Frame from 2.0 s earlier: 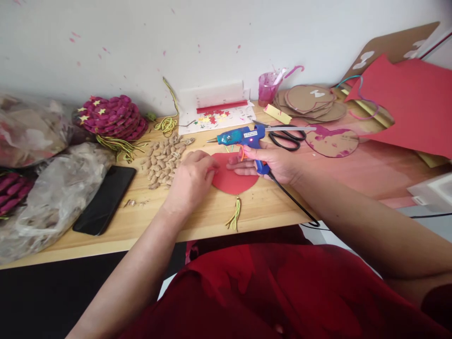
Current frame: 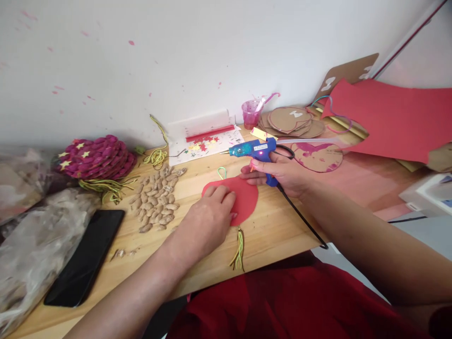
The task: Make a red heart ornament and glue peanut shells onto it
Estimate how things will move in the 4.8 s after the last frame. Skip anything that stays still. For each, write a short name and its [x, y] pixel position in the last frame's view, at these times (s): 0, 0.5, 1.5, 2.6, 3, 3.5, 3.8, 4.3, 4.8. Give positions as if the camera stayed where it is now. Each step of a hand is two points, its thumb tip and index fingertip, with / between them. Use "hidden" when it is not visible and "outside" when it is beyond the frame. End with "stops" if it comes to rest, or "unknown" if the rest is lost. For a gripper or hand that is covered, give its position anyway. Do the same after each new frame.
blue hot glue gun: [258, 150] [258, 149] [246, 150] [244, 156] stops
left hand: [231, 211]/[236, 202] [231, 211]/[236, 196] [216, 225]/[237, 199] [224, 218]/[235, 201] [224, 218]/[233, 200] [222, 216]/[232, 200] [222, 215]/[231, 200] [222, 216]/[231, 199] [233, 218]/[232, 203]
right hand: [249, 162]/[250, 161] [248, 162]/[250, 161] [245, 167]/[249, 165] [246, 172]/[242, 165] [245, 172]/[243, 167] [245, 172]/[244, 169] [245, 171]/[244, 168] [245, 172]/[243, 168] [245, 172]/[241, 166]

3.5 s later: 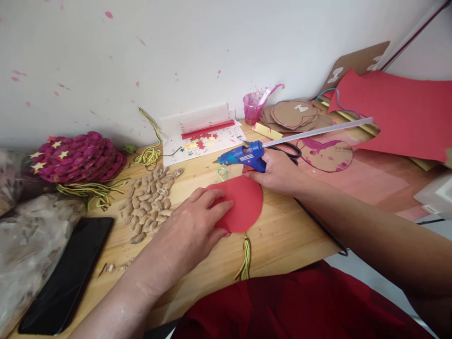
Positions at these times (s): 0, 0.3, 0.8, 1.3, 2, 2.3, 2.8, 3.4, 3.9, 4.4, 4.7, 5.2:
blue hot glue gun: [245, 155] [245, 155] [246, 157] [245, 154] [245, 151] [245, 152] [245, 151] [266, 134] [242, 159] stops
left hand: [225, 224]/[235, 205] [224, 222]/[234, 205] [224, 224]/[234, 204] [237, 225]/[236, 208] [229, 230]/[240, 220] [231, 228]/[236, 227] [241, 225]/[237, 217] [243, 223]/[245, 203] [235, 216]/[239, 206] [211, 206]/[215, 191] [207, 207]/[210, 187] [196, 207]/[205, 204]
right hand: [248, 172]/[247, 170] [248, 172]/[247, 169] [248, 172]/[246, 169] [249, 173]/[244, 165] [249, 172]/[246, 162] [249, 172]/[247, 164] [249, 172]/[246, 163] [247, 163]/[256, 158] [233, 187]/[228, 174] stops

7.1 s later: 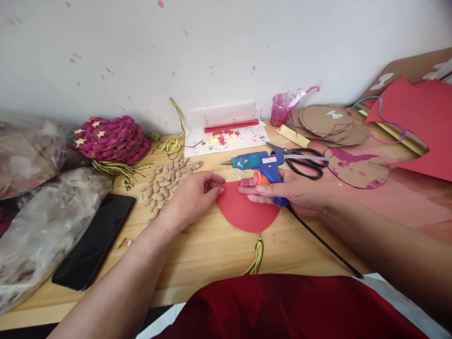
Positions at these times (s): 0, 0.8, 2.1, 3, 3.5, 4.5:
left hand: [223, 188]/[224, 185] [220, 190]/[220, 190] [248, 212]/[259, 209] [252, 205]/[245, 195] [254, 213]/[257, 196] [264, 238]/[281, 241]

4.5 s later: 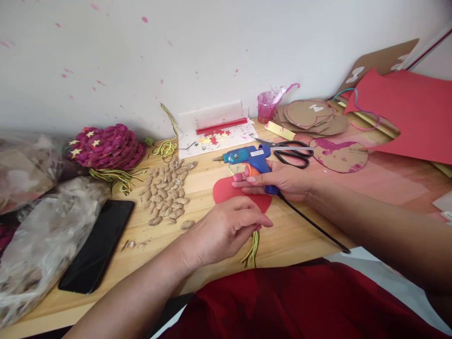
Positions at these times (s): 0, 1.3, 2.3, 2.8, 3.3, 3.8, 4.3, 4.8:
blue hot glue gun: [253, 155] [280, 133] [277, 141] [275, 142] [262, 151] [261, 152] [273, 142] [265, 149]
left hand: [257, 224]/[273, 226] [244, 207]/[252, 204] [233, 206]/[256, 197] [231, 206]/[256, 196] [239, 207]/[255, 192] [235, 209]/[249, 201] [237, 210]/[250, 201] [235, 209]/[253, 200]
right hand: [244, 182]/[245, 171] [263, 158]/[266, 148] [269, 168]/[276, 153] [269, 165]/[276, 155] [256, 175]/[254, 161] [257, 175]/[252, 160] [261, 165]/[265, 157] [257, 174]/[255, 161]

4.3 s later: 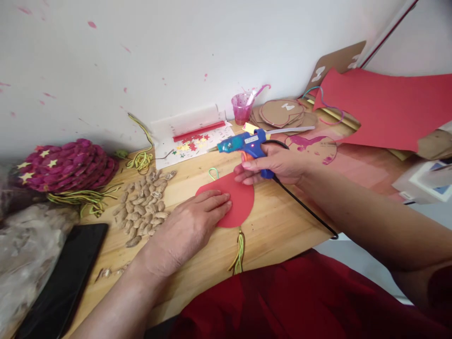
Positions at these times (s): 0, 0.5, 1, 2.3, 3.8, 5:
blue hot glue gun: [247, 144] [240, 152] [238, 157] [252, 143] [244, 150] [259, 173]
rounded red paper cutout: [230, 200] [230, 200] [230, 200] [230, 200] [226, 204] [221, 207]
left hand: [220, 217]/[233, 205] [218, 217]/[235, 204] [215, 215]/[235, 203] [222, 215]/[232, 199] [220, 212]/[241, 186] [214, 207]/[221, 207]
right hand: [239, 168]/[242, 160] [235, 179]/[232, 165] [234, 182]/[231, 169] [249, 166]/[252, 157] [241, 178]/[232, 166] [254, 190]/[264, 195]

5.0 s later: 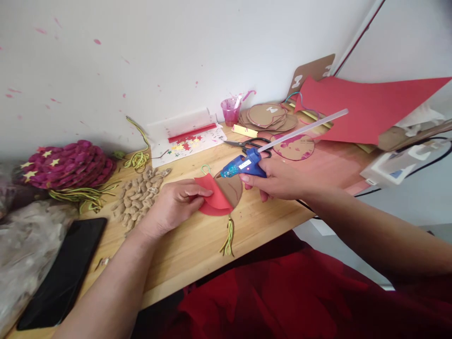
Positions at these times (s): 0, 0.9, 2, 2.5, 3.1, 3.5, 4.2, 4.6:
blue hot glue gun: [244, 165] [239, 166] [243, 170] [250, 179] [259, 191] [261, 193] [287, 162] [255, 154]
rounded red paper cutout: [213, 197] [212, 196] [212, 196] [211, 196] [211, 196] [211, 196] [220, 193] [222, 191]
left hand: [206, 196]/[212, 197] [203, 197]/[212, 196] [203, 197]/[211, 196] [203, 197]/[209, 195] [203, 197]/[209, 194] [203, 196]/[210, 194] [210, 199]/[214, 177] [217, 201]/[224, 187]
right hand: [241, 180]/[250, 184] [236, 180]/[250, 185] [241, 184]/[255, 188] [249, 190]/[257, 193] [259, 204]/[273, 208] [261, 207]/[278, 212] [284, 171]/[283, 186] [246, 166]/[251, 171]

